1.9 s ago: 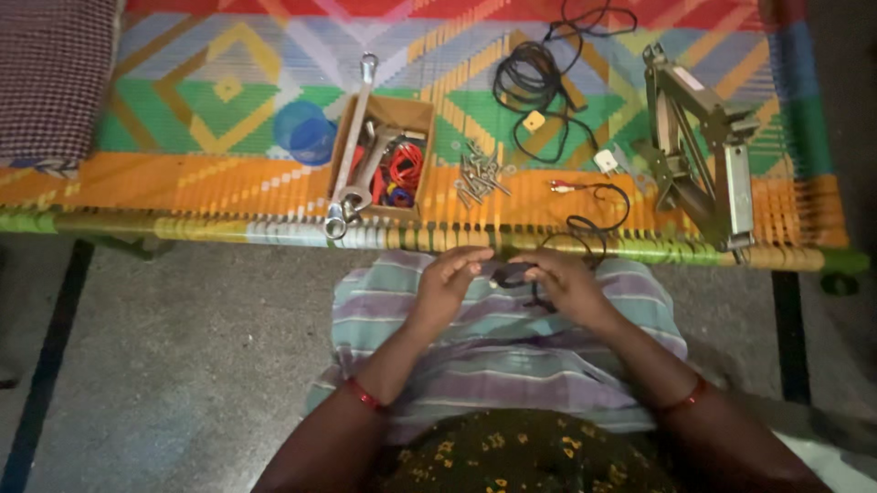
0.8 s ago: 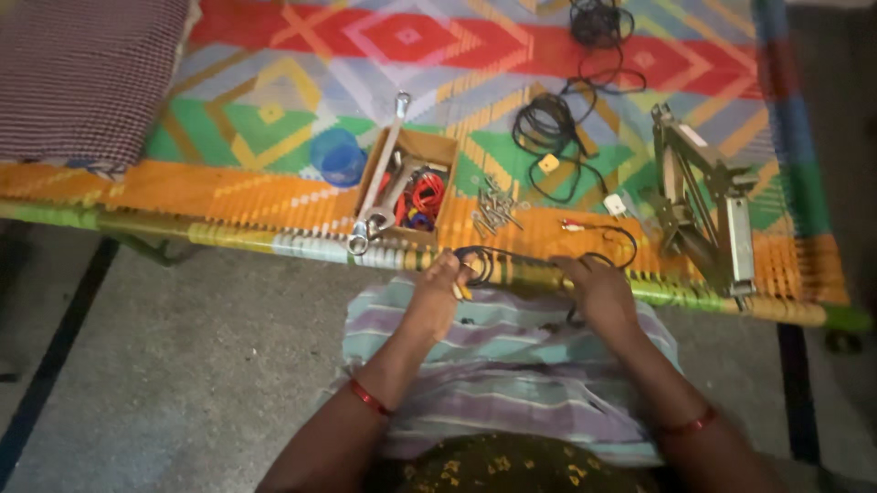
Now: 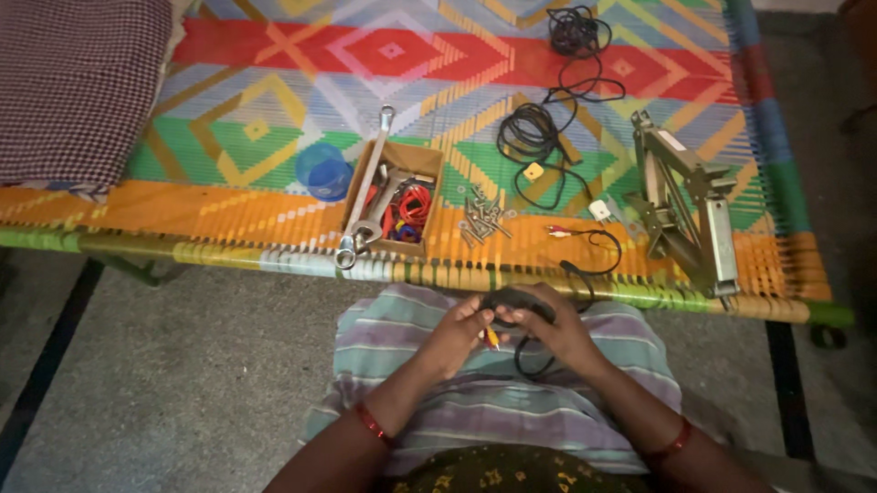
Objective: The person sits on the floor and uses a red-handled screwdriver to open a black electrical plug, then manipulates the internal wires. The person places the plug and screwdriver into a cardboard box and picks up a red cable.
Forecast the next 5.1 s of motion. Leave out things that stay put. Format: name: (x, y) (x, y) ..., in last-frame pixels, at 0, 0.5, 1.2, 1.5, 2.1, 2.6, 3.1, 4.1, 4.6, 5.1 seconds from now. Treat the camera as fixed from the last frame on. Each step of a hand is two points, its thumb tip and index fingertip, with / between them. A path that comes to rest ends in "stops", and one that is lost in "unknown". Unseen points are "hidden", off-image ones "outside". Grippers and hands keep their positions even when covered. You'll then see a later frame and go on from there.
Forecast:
black AV cable with red, white and yellow plugs: (515, 303) (516, 300) (513, 300) (505, 306) (488, 293) (468, 272) (491, 304) (507, 313) (512, 306) (510, 299)
left hand: (491, 313)/(502, 312) (487, 318)/(497, 293) (495, 314)/(502, 312) (491, 312)/(498, 308) (473, 297)/(480, 298) (459, 284)/(465, 274) (493, 316)/(491, 317) (499, 318)/(509, 324) (501, 316)/(503, 292) (495, 303)/(503, 303)
right hand: (517, 313)/(513, 292) (526, 308)/(516, 283) (523, 303)/(513, 285) (520, 307)/(505, 288) (549, 292)/(541, 259) (549, 317)/(521, 299) (518, 338)/(502, 320) (520, 323)/(507, 290) (530, 310)/(517, 294) (523, 307)/(519, 289)

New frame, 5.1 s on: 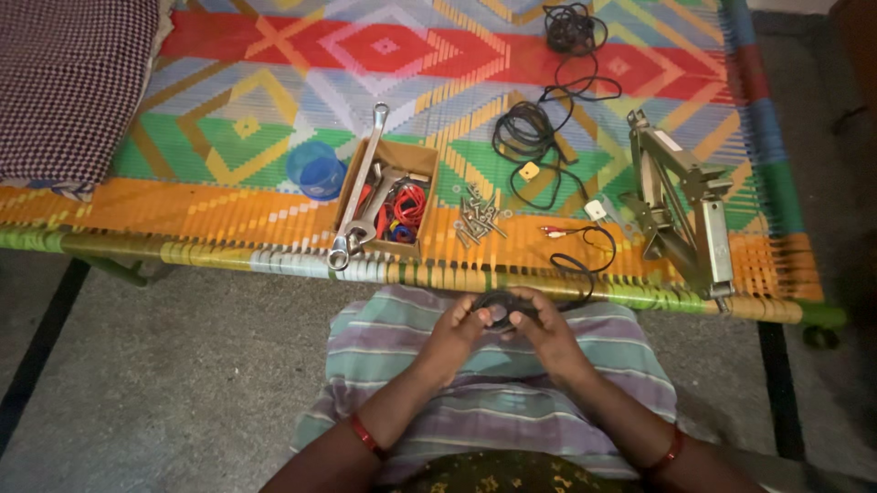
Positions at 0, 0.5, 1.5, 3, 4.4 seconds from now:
black AV cable with red, white and yellow plugs: (502, 305) (498, 314) (503, 320) stops
left hand: (486, 310)/(495, 309) (490, 322)/(493, 292) (493, 321)/(506, 313) (495, 323)/(502, 331) (510, 352)/(517, 321)

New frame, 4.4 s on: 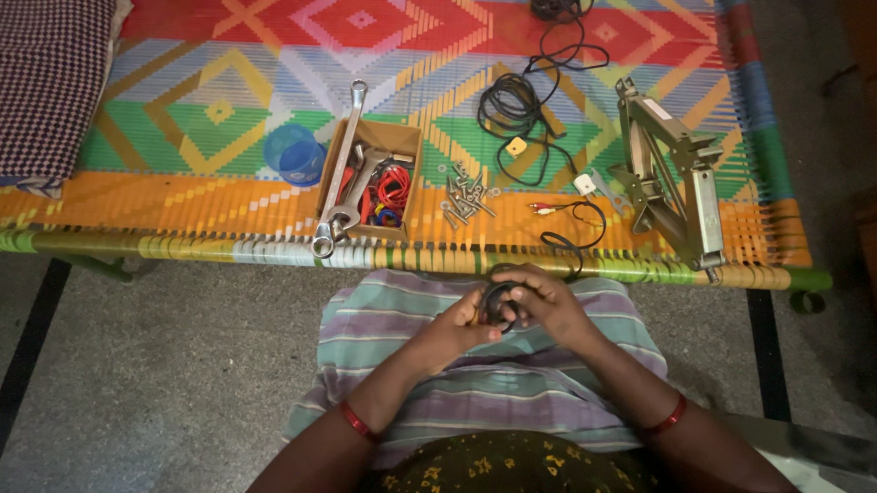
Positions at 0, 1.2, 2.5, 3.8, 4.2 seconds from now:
black AV cable with red, white and yellow plugs: (500, 304) (507, 306) (463, 275) (487, 349) (484, 310)
left hand: (501, 334)/(508, 301) (496, 315)/(506, 314) (467, 293)/(473, 276) (472, 327)/(489, 339) (461, 313)/(479, 318)
right hand: (514, 292)/(498, 280) (540, 267)/(533, 259) (504, 337)/(479, 313) (492, 330)/(473, 303) (520, 302)/(510, 288)

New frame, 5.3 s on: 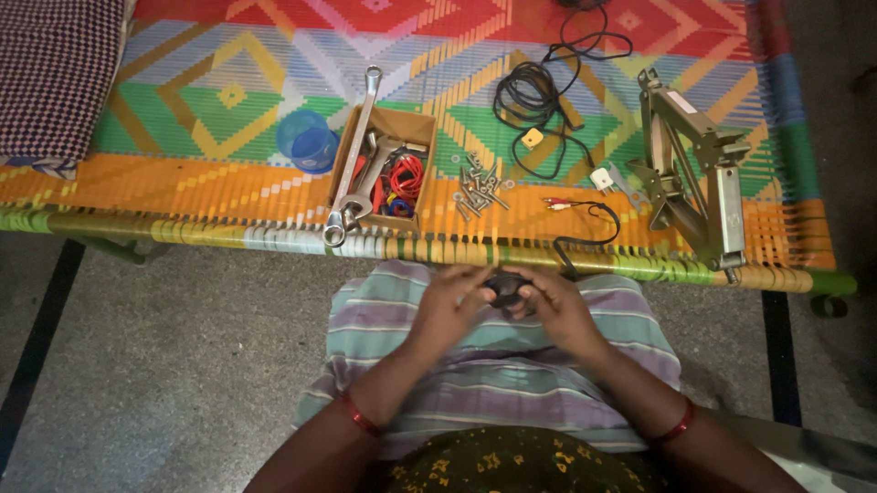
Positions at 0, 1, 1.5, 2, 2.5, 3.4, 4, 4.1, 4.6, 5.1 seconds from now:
black AV cable with red, white and yellow plugs: (504, 288) (494, 276) (448, 249) (472, 261) (494, 288) (495, 289) (499, 293) (501, 297) (504, 286) (508, 293)
left hand: (488, 294)/(490, 267) (475, 278)/(482, 276) (429, 251)/(437, 251) (468, 275)/(474, 255) (492, 300)/(492, 294) (482, 283)/(495, 280) (500, 296)/(500, 281) (500, 308)/(493, 287) (499, 296)/(501, 289) (497, 304)/(505, 296)
right hand: (522, 289)/(508, 269) (515, 289)/(507, 266) (524, 302)/(505, 266) (503, 323)/(491, 297) (512, 327)/(503, 307) (518, 301)/(506, 270) (511, 300)/(498, 277) (514, 302)/(500, 280) (519, 291)/(508, 272) (521, 291)/(507, 273)

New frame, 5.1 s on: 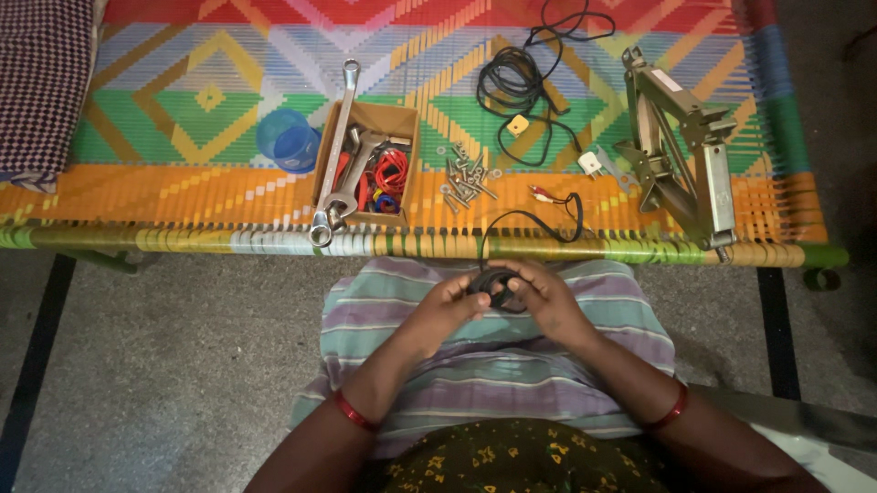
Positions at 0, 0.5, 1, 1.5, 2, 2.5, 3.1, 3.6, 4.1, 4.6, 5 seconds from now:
black AV cable with red, white and yellow plugs: (499, 286) (492, 280) (491, 275) (494, 281) (489, 284) (495, 285) (435, 237) (411, 231) (450, 256) (505, 302) (498, 290)
left hand: (488, 298)/(496, 289) (487, 295)/(492, 287) (469, 277)/(478, 277) (490, 298)/(500, 284) (490, 297)/(489, 281) (488, 290)/(491, 287) (421, 243)/(425, 236) (403, 238)/(406, 231) (456, 270)/(449, 256) (492, 312)/(504, 301) (473, 285)/(494, 291)
right hand: (511, 284)/(497, 266) (509, 280)/(494, 262) (506, 288)/(497, 258) (510, 282)/(495, 267) (504, 285)/(496, 265) (506, 285)/(494, 271) (509, 277)/(514, 254) (562, 265)/(542, 248) (522, 318)/(491, 291) (540, 281)/(524, 261) (526, 272)/(504, 250)

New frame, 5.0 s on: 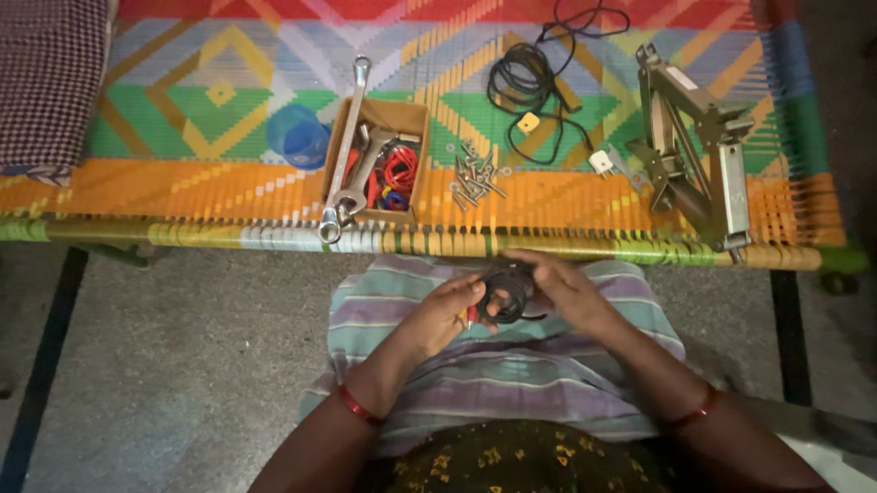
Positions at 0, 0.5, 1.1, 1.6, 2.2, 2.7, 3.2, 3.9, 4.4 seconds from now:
black AV cable with red, white and yellow plugs: (506, 292) (515, 289) (513, 284) (510, 283) (499, 284) (509, 285) (503, 273) (426, 229) (468, 260)
left hand: (480, 286)/(501, 292) (494, 292)/(509, 287) (506, 300)/(505, 269) (504, 291)/(507, 280) (494, 287)/(498, 288) (503, 303)/(512, 295) (480, 278)/(493, 279) (397, 235)/(413, 230) (439, 249)/(464, 263)
right hand: (534, 273)/(512, 251) (528, 289)/(512, 270) (529, 284)/(516, 267) (524, 282)/(511, 269) (512, 292)/(501, 266) (521, 282)/(506, 273) (522, 279)/(513, 257) (585, 248)/(561, 222) (639, 216)/(638, 208)

